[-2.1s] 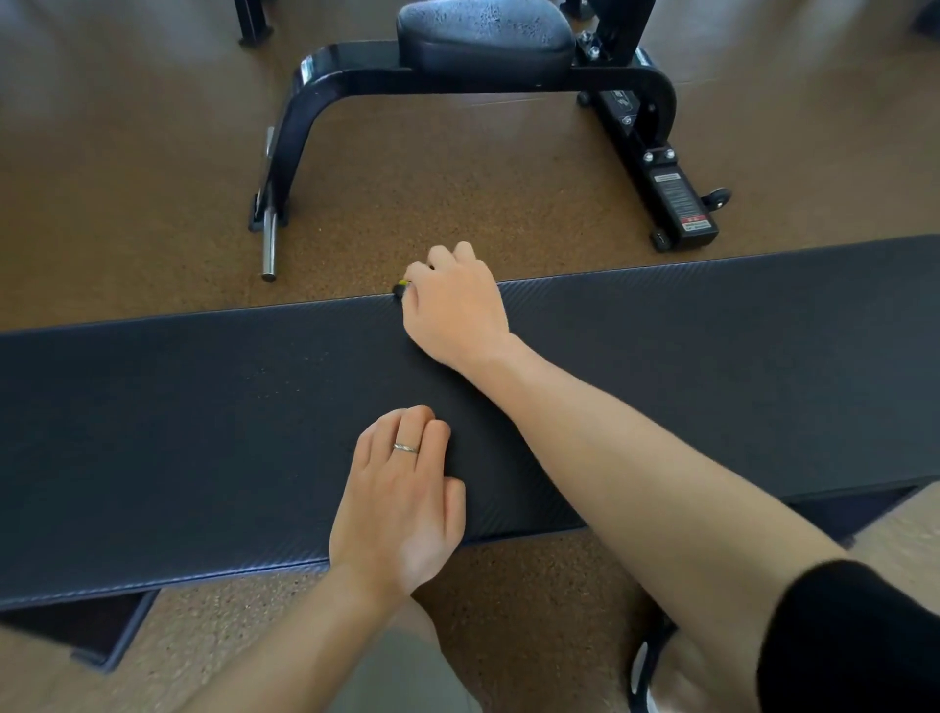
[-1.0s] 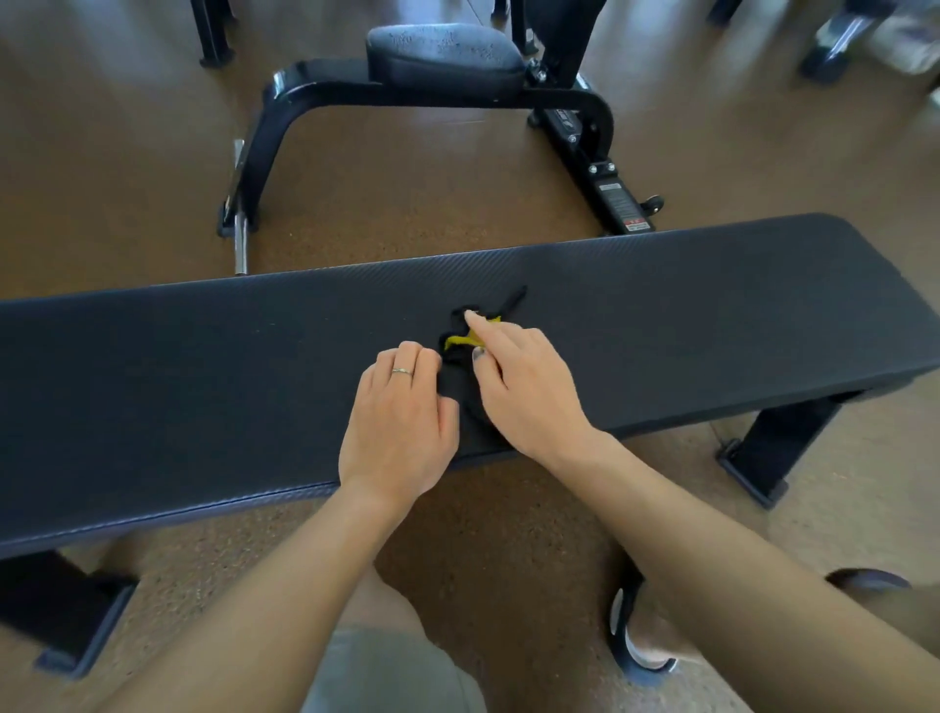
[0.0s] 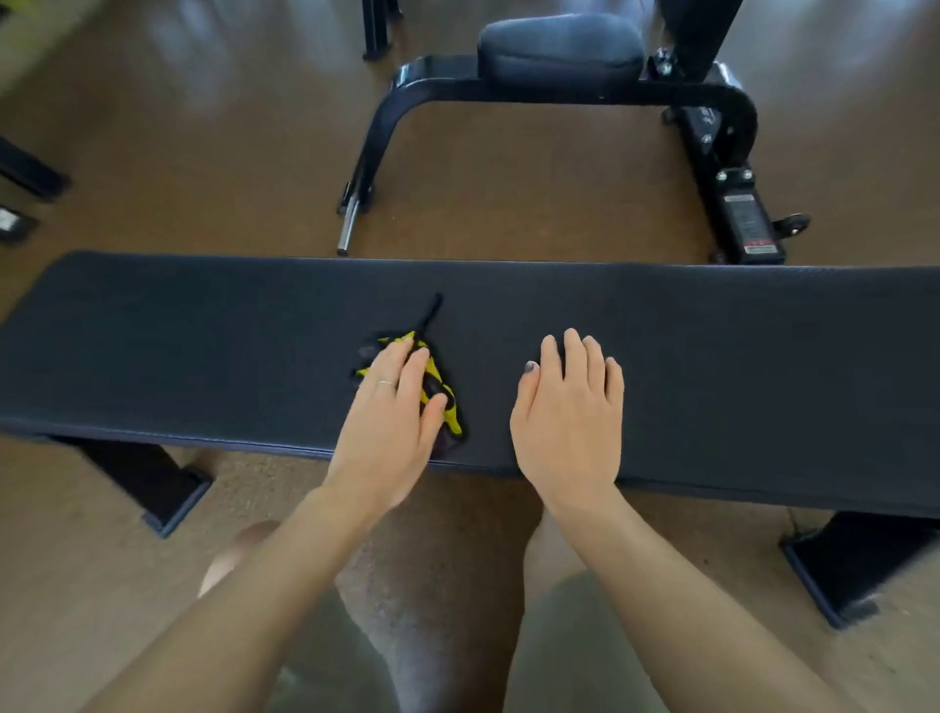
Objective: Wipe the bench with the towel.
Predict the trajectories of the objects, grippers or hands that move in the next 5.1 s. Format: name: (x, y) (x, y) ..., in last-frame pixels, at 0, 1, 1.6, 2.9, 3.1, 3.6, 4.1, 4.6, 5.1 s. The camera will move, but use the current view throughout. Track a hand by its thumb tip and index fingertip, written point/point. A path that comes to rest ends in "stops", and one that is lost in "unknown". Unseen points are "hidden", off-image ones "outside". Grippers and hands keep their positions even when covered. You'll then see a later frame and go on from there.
yellow and dark gray towel: (414, 385) (416, 367) (413, 321) (498, 332) (432, 381) (507, 388) (564, 381) (634, 352) (631, 346)
left hand: (440, 390)/(419, 350) (418, 365)/(413, 327) (429, 321)/(419, 283) (504, 349)/(513, 312) (438, 405)/(451, 361) (505, 406)/(516, 366) (559, 386)/(558, 317) (409, 377)/(407, 346) (406, 381)/(406, 348)
right hand: (540, 366)/(556, 345) (502, 331)/(514, 315) (507, 334)/(515, 312) (556, 292)/(552, 278) (602, 310)/(593, 291) (660, 335)/(654, 310) (594, 388)/(596, 350) (618, 354)/(621, 329) (619, 358)/(618, 330)

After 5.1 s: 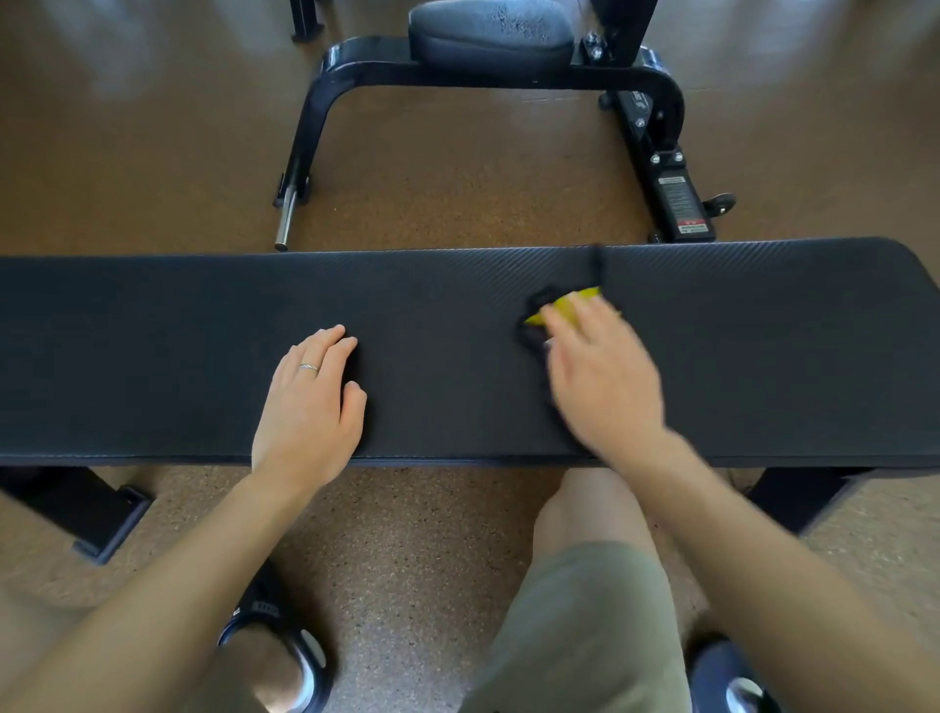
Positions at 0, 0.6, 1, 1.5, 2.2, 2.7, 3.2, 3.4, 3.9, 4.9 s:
yellow and dark gray towel: (570, 326) (406, 281) (549, 249) (492, 259) (396, 315) (382, 361) (273, 381) (283, 386) (371, 406) (207, 387)
left hand: (347, 377)/(347, 342) (342, 380)/(346, 345) (341, 380)/(346, 346) (321, 366)/(331, 335) (181, 363)/(188, 368) (175, 365)/(188, 368) (136, 373)/(145, 375) (125, 373)/(146, 379) (113, 369)/(146, 378) (113, 369)/(138, 380)
right hand: (558, 340)/(558, 312) (403, 291)/(391, 280) (537, 250)/(540, 252) (492, 262)/(496, 244) (378, 326)/(395, 302) (361, 379)/(388, 354) (256, 410)/(270, 381) (251, 406)/(278, 382) (356, 426)/(380, 399) (169, 415)/(195, 381)

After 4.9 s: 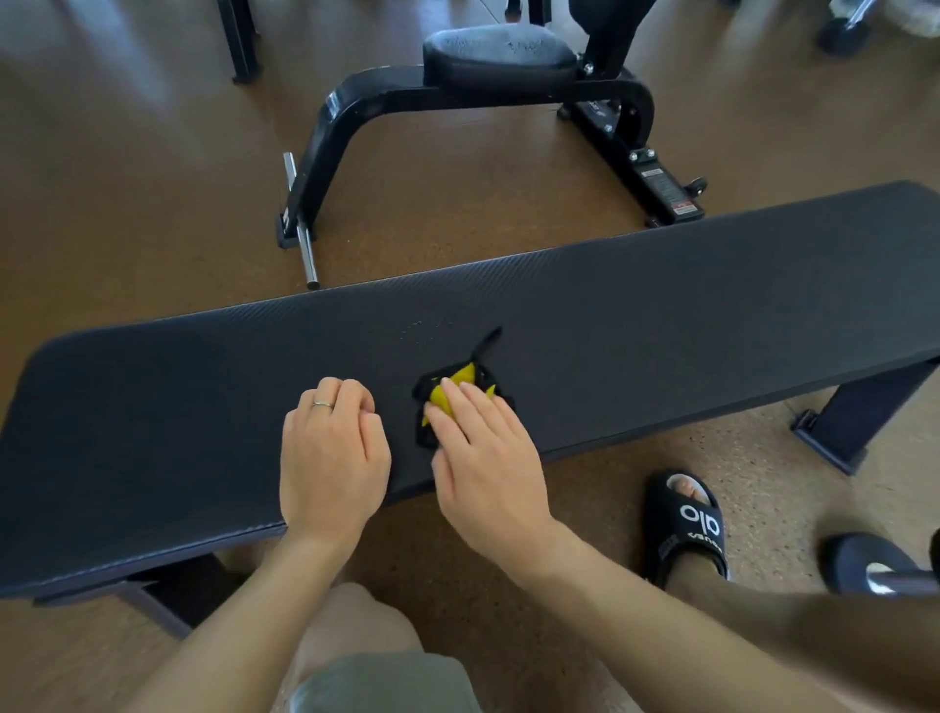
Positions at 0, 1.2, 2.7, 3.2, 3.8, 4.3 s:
yellow and dark gray towel: (458, 401) (524, 257) (447, 340) (443, 385) (280, 445) (455, 398)
left hand: (355, 405)/(370, 414) (345, 400)/(353, 413) (349, 406)/(360, 421) (350, 402)/(358, 419) (209, 449)/(221, 452) (202, 447)/(220, 453)
right hand: (439, 435)/(431, 401) (516, 275)/(509, 275) (441, 377)/(423, 349) (427, 423)/(414, 383) (270, 498)/(257, 448) (439, 441)/(439, 404)

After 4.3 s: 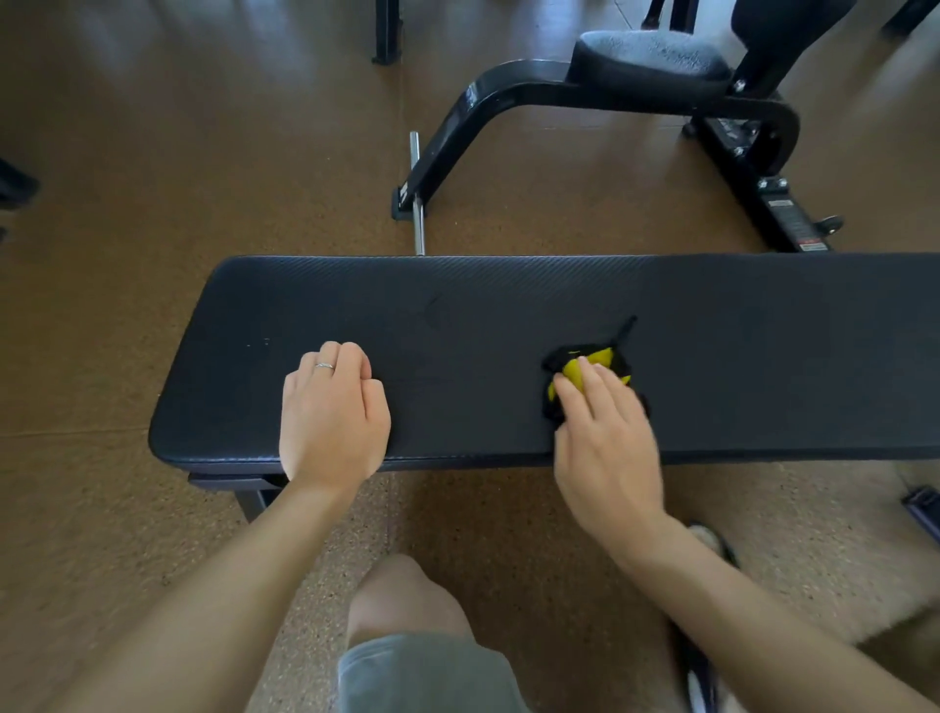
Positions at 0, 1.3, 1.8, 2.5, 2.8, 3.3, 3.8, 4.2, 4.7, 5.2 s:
yellow and dark gray towel: (589, 381) (582, 264) (417, 272) (412, 269) (491, 271) (329, 360) (293, 307) (330, 420) (223, 429) (231, 433)
left hand: (358, 374)/(365, 384) (352, 382)/(356, 394) (351, 389)/(355, 396) (352, 385)/(355, 395) (275, 337)/(255, 303) (179, 362)/(170, 335) (170, 375)/(166, 338) (150, 368)/(172, 336) (118, 392)/(183, 363) (112, 409)/(178, 382)
right hand: (570, 418)/(567, 384) (588, 279)/(572, 264) (418, 261)/(404, 251) (412, 258)/(403, 254) (493, 248)/(493, 259) (331, 411)/(310, 377) (283, 348)/(277, 321) (365, 475)/(306, 453) (254, 477)/(179, 453) (267, 464)/(221, 456)

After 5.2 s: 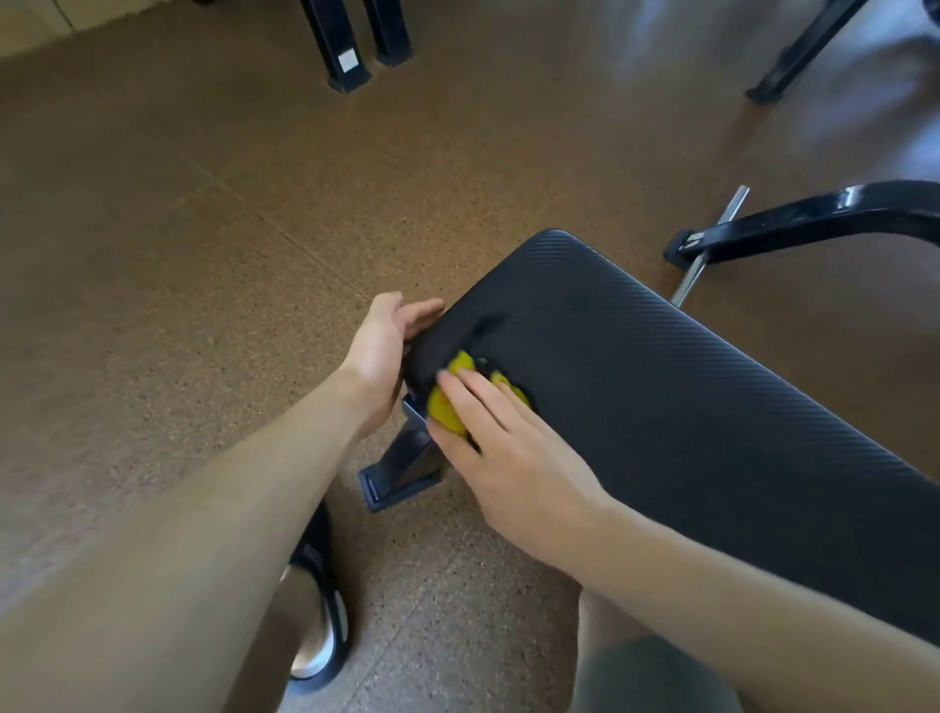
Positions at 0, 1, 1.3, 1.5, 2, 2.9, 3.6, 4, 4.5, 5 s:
yellow and dark gray towel: (470, 397) (416, 327) (508, 263) (564, 240) (440, 311) (713, 353) (477, 405) (497, 319) (528, 190) hidden
left hand: (396, 300)/(449, 309) (370, 330)/(428, 338) (390, 334)/(436, 336) (401, 336)/(440, 335) (395, 336)/(429, 342) (399, 337)/(430, 338) (384, 349)/(426, 350) (351, 321)/(411, 330) (500, 166)/(506, 147) unknown
right hand: (483, 452)/(446, 407) (402, 358)/(411, 371) (513, 246)/(520, 276) (569, 235)/(574, 250) (432, 321)/(440, 337) (723, 337)/(729, 355) (489, 470)/(450, 429) (394, 386)/(399, 388) (500, 134)/(532, 158) unknown

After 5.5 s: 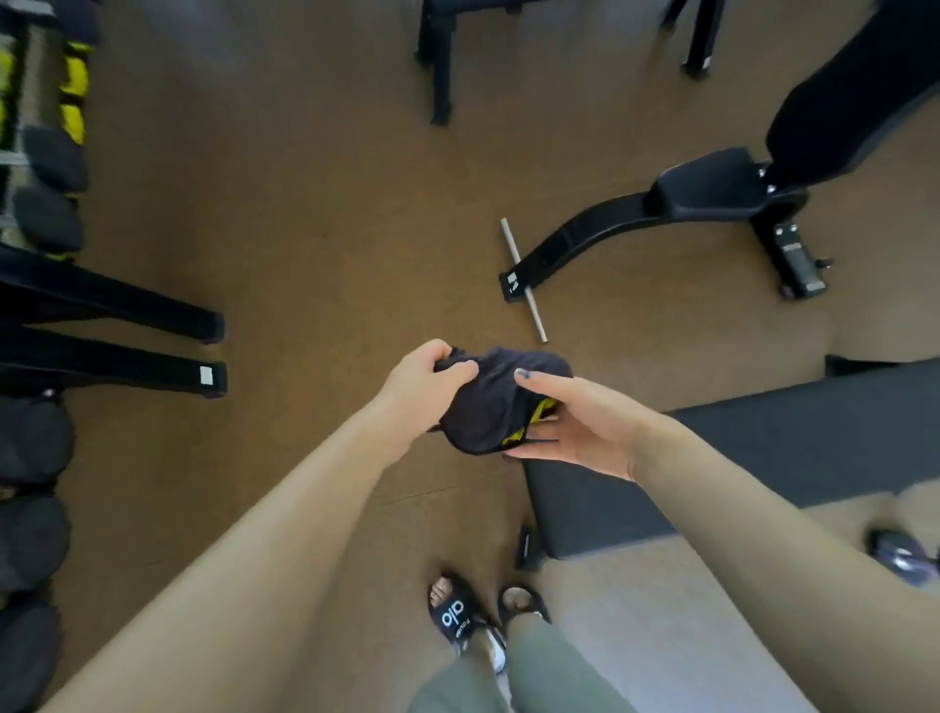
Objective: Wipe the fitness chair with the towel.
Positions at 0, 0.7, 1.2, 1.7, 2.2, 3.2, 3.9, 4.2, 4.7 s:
yellow and dark gray towel: (496, 398) (577, 121) (659, 27) (793, 71) (787, 103) (706, 185) (707, 186) (694, 195) (709, 190)
left hand: (470, 360)/(462, 375) (568, 107)/(600, 77) (656, 17)/(646, 7) (795, 52)/(796, 41) (770, 92)/(780, 78) (701, 194)/(708, 185) (715, 196)/(714, 190) (700, 205)/(701, 199) (710, 201)/(723, 195)
right hand: (515, 376)/(502, 371) (593, 106)/(580, 109) (670, 34)/(675, 40) (813, 93)/(808, 95) (790, 124)/(803, 107) (740, 199)/(763, 204) (743, 201)/(762, 205) stops

